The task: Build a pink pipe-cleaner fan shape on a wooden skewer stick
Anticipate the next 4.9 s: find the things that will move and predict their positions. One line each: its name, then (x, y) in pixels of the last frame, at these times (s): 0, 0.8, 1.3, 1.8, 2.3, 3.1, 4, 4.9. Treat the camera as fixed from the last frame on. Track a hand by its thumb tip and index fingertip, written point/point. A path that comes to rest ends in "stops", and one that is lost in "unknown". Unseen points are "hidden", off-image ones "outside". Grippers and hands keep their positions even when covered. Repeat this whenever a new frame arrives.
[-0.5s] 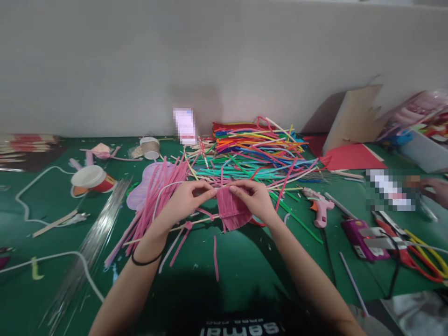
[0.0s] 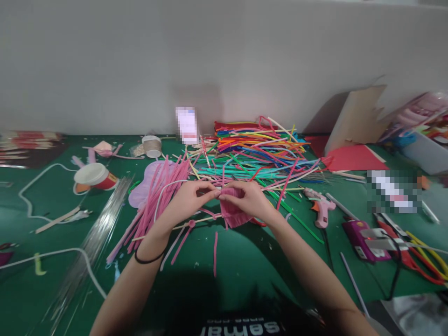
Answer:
pink pipe-cleaner fan on wooden skewer: (234, 207) (236, 207) (237, 207) (227, 183) (214, 169) (227, 172) (221, 170) (216, 190)
left hand: (221, 191)/(220, 198) (220, 194)/(217, 197) (221, 194)/(218, 197) (207, 183)/(204, 185) (186, 171)/(182, 172) (218, 186)/(215, 183) (213, 181)/(211, 185) (202, 206)/(205, 203)
right hand: (221, 198)/(220, 194) (226, 194)/(223, 187) (223, 196)/(221, 192) (255, 169)/(249, 164) (227, 198)/(229, 198) (234, 193)/(234, 196) (243, 184)/(236, 194) (234, 201)/(234, 206)

